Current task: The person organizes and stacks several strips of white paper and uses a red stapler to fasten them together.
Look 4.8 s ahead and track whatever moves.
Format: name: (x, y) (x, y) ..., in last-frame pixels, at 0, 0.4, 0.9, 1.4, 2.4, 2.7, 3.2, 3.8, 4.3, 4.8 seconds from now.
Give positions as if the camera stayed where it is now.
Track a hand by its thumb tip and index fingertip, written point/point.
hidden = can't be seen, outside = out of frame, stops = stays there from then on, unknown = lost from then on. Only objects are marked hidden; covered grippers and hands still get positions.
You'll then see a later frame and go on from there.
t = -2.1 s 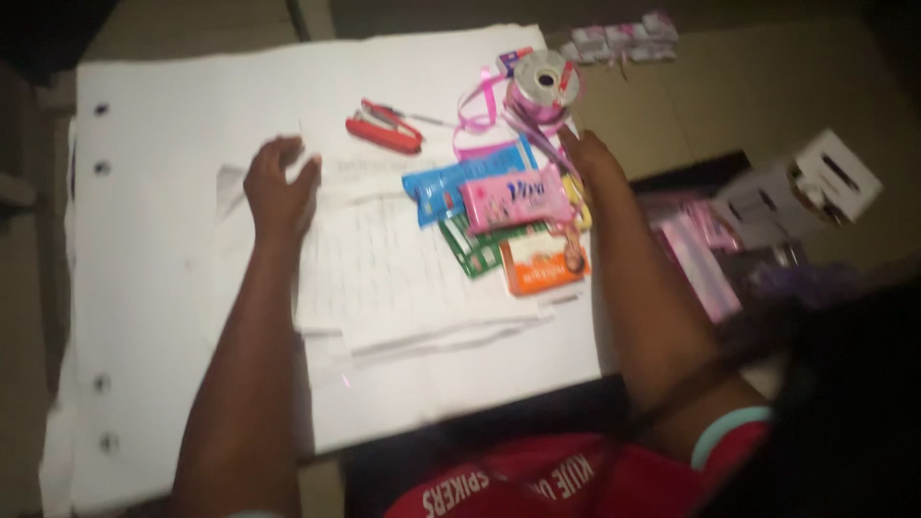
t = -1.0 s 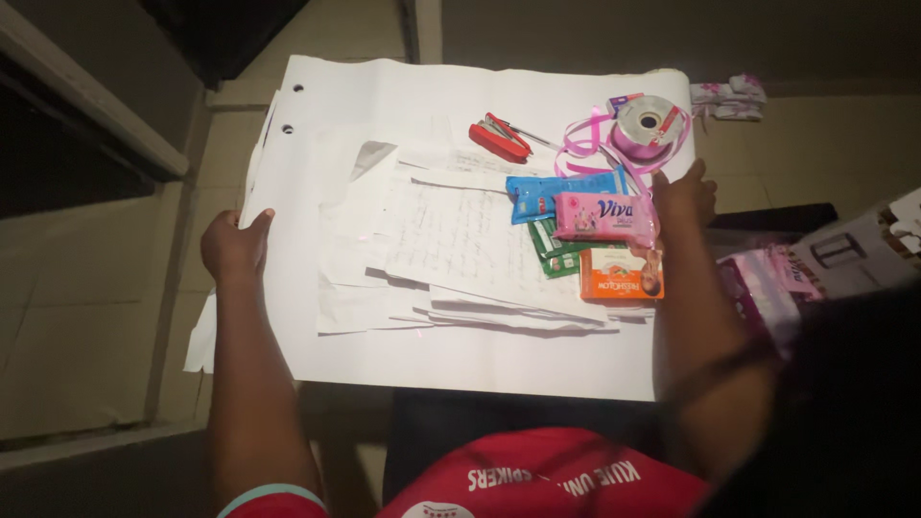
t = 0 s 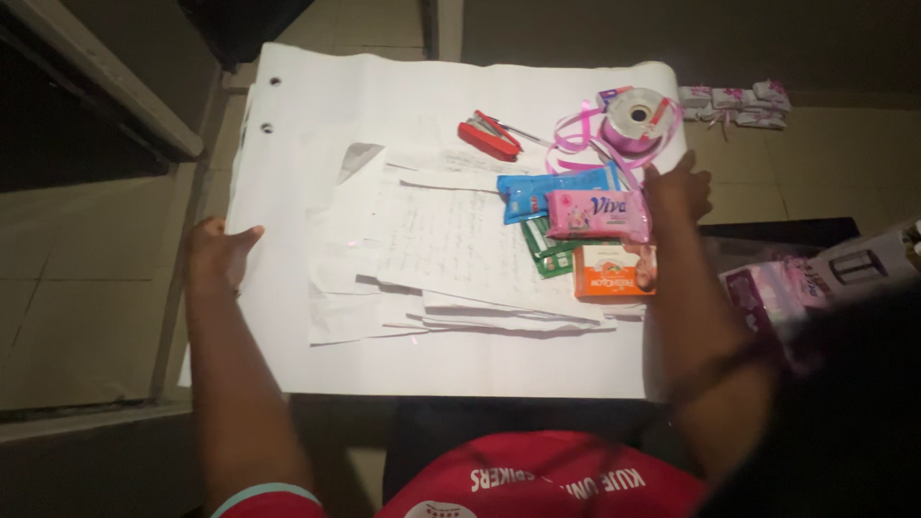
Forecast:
large white paper pad: (443, 226) (458, 233) (482, 229) (481, 222) (478, 215) stops
yellow-handled scissors: (630, 183) (630, 183) (630, 183) (630, 183) (630, 183) (630, 183) (640, 199) (638, 195) (794, 157) (443, 197)
left hand: (263, 232)/(240, 233) (248, 240)/(223, 238) (252, 237)/(230, 239) (344, 192)/(326, 163) (350, 198)/(330, 174) (344, 213)/(323, 190) (351, 198)/(332, 174) (374, 181)/(343, 137) (364, 178)/(343, 143) (482, 203)/(462, 159)
right hand: (645, 166)/(696, 153) (634, 175)/(682, 158) (639, 173)/(676, 157) (639, 175)/(664, 155) (635, 158)/(654, 136) (650, 141)/(656, 127) (657, 215)/(667, 194) (649, 228)/(664, 167) (780, 209)/(801, 153) (457, 229)/(461, 213)

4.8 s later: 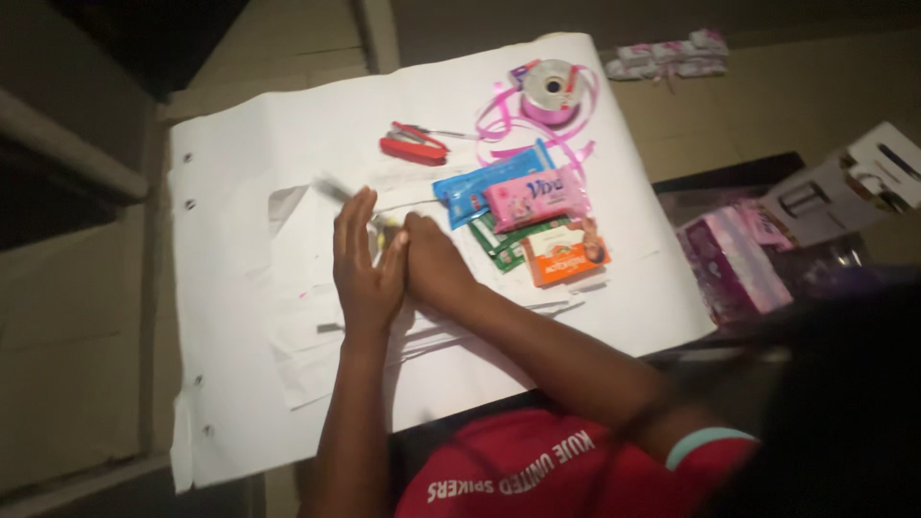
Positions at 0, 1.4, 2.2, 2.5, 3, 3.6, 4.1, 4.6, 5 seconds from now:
pink Viva packet: (535, 199) (596, 127) (591, 146) stops
blue packet: (484, 186) (484, 186) (460, 179) (520, 120) (548, 138) (551, 149) stops
green sachets: (502, 245) (502, 245) (502, 245) (502, 245) (502, 245) (517, 210) (598, 216) (638, 233) (601, 237)
orange soap box: (564, 253) (564, 253) (564, 253) (564, 253) (564, 253) (586, 224) (695, 173) (668, 184) (623, 202)
left hand: (404, 232)/(370, 192) (491, 265)/(456, 206) (487, 264)/(444, 200) (487, 264)/(435, 195) (487, 265)/(440, 198) (508, 264)/(498, 205) (543, 245)/(556, 218) (614, 248)/(625, 226) (583, 263)/(587, 224)
right hand: (392, 255)/(395, 236) (589, 152)/(613, 112) (483, 188)/(480, 167) (533, 156)/(547, 145) (548, 180)/(557, 136) (584, 264)/(586, 195) (676, 212)/(712, 147) (648, 215)/(695, 159) (611, 231)/(646, 177)

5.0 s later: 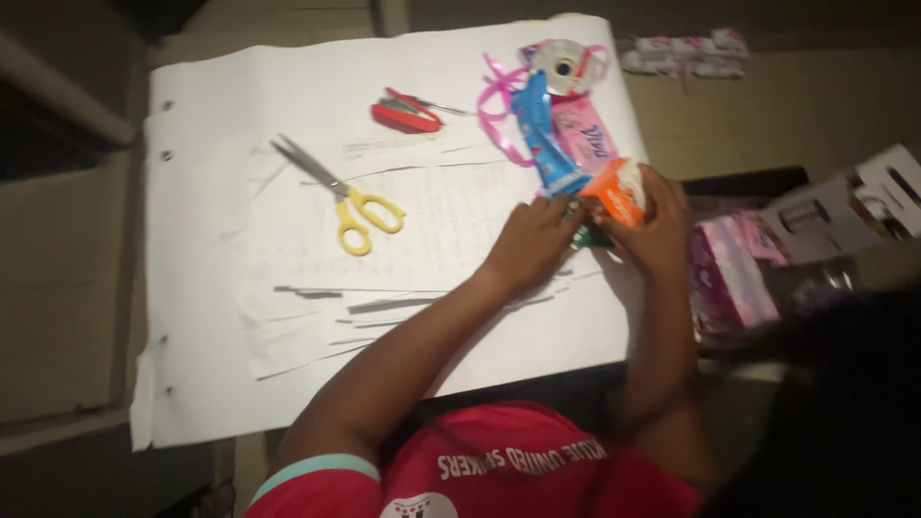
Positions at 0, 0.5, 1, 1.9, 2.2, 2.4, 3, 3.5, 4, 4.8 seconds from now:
yellow-handled scissors: (343, 191) (344, 180) (329, 180) (244, 153) stops
green sachets: (589, 224) (593, 207) stops
orange soap box: (616, 191) (509, 175) (422, 195) (414, 195) (424, 198) (424, 198) (424, 198) (418, 200) (413, 207) (423, 188)
handwritten white paper sheet: (439, 226) (439, 226) (439, 226) (439, 226) (439, 226) (409, 239) (425, 234) (411, 240) (419, 245) (426, 223)
left hand: (568, 250)/(577, 211) (416, 231)/(394, 184) (404, 234)/(383, 196) (346, 238)/(331, 196) (346, 261)/(336, 235) (363, 287)/(357, 245) (388, 277)/(388, 268) (376, 283)/(388, 279) (383, 270)/(379, 263) (397, 225)/(394, 188)
right hand: (600, 221)/(641, 168) (501, 209)/(522, 140) (419, 226)/(421, 170) (419, 237)/(415, 171) (460, 268)/(472, 198) (486, 287)/(484, 229) (528, 232)/(513, 222) (446, 230)/(414, 193) (450, 233)/(418, 187) (463, 210)/(472, 198)

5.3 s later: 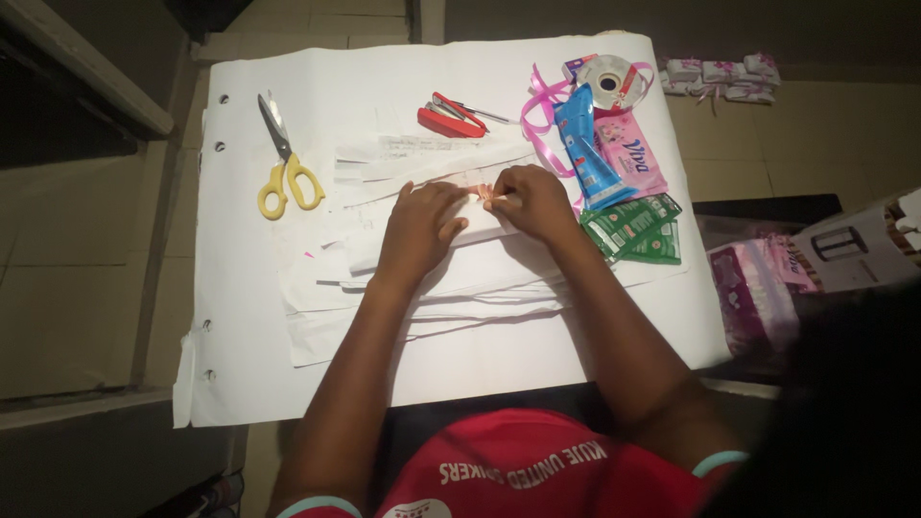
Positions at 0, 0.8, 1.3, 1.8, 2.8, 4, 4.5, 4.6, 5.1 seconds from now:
left hand: (469, 227)/(464, 195) (458, 208)/(465, 194) (462, 215)/(452, 191) (462, 214)/(454, 192) (459, 201)/(453, 200) (460, 214)/(459, 210) (463, 227)/(455, 219) (465, 222)/(457, 210) (447, 195)/(449, 188)
right hand: (486, 208)/(499, 198) (469, 175)/(469, 168) (480, 198)/(482, 193) (471, 228)/(478, 196) (455, 266)/(466, 200) (469, 258)/(478, 207) (479, 246)/(482, 201) (482, 241)/(490, 196) (484, 245)/(493, 220)

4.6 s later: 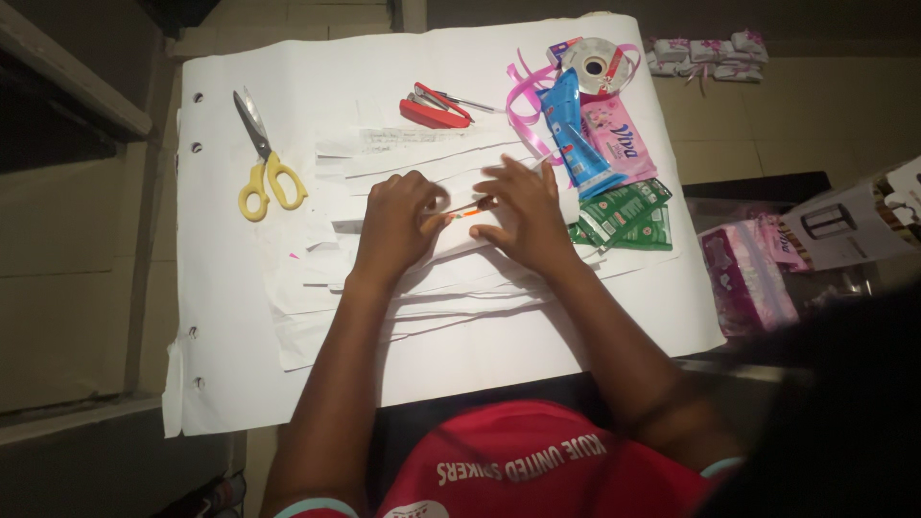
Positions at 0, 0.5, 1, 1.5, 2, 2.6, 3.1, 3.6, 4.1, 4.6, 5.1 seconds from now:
orange soap box: (463, 214) (463, 214) (463, 214) (463, 214) (463, 214) (463, 214) (477, 226) (468, 235) (476, 236) stops
handwritten white paper sheet: (455, 232) (455, 233) (457, 234) (462, 228) (467, 225) (469, 238) (469, 240) (461, 230) (467, 215) stops
left hand: (453, 221)/(444, 209) (433, 193)/(435, 186) (470, 198)/(441, 185) (450, 175)/(442, 180) (462, 224)/(465, 216) (465, 223)/(464, 207) (442, 227)/(447, 208) (408, 235)/(421, 235) (476, 261)/(452, 239) (462, 230)/(455, 235) (458, 234)/(453, 229)
right hand: (472, 239)/(477, 193) (473, 244)/(482, 217) (472, 241)/(480, 218) (472, 239)/(481, 215) (474, 237)/(483, 216) (486, 216)/(487, 187) (509, 201)/(504, 201) (508, 206)/(507, 205) (509, 211)/(506, 199) (512, 277)/(509, 254) (514, 278)/(517, 276)

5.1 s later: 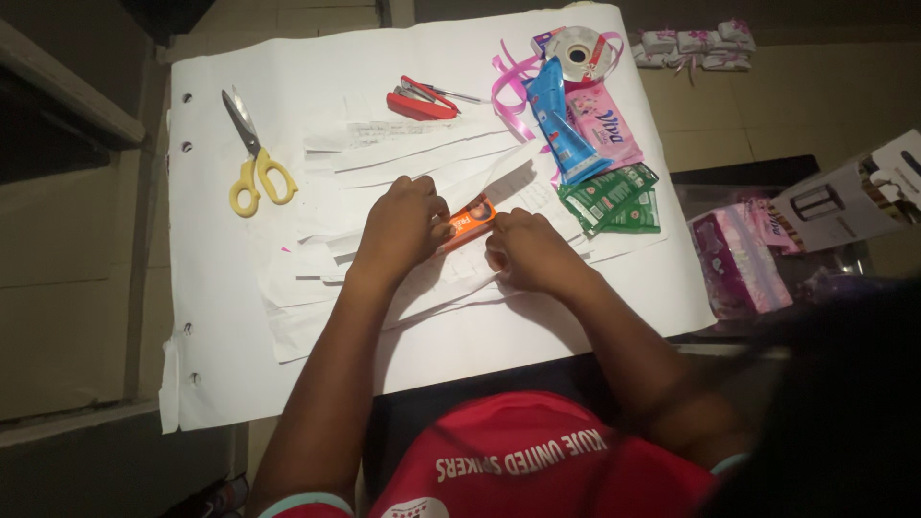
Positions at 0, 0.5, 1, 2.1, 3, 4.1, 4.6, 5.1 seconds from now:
handwritten white paper sheet: (460, 203) (454, 226) (462, 212) (445, 221) (419, 229) (478, 210) stops
left hand: (447, 225)/(442, 220) (452, 198)/(440, 202) (435, 236)/(432, 206) (405, 214)/(411, 214) (335, 211)/(313, 205) (463, 211)/(483, 193) stops
right hand: (504, 268)/(507, 265) (477, 204)/(472, 203) (503, 201)/(505, 173) (448, 225)/(453, 189) (446, 212)/(459, 189) (517, 176)/(524, 164) (500, 231)/(503, 217) (526, 228)/(511, 214)

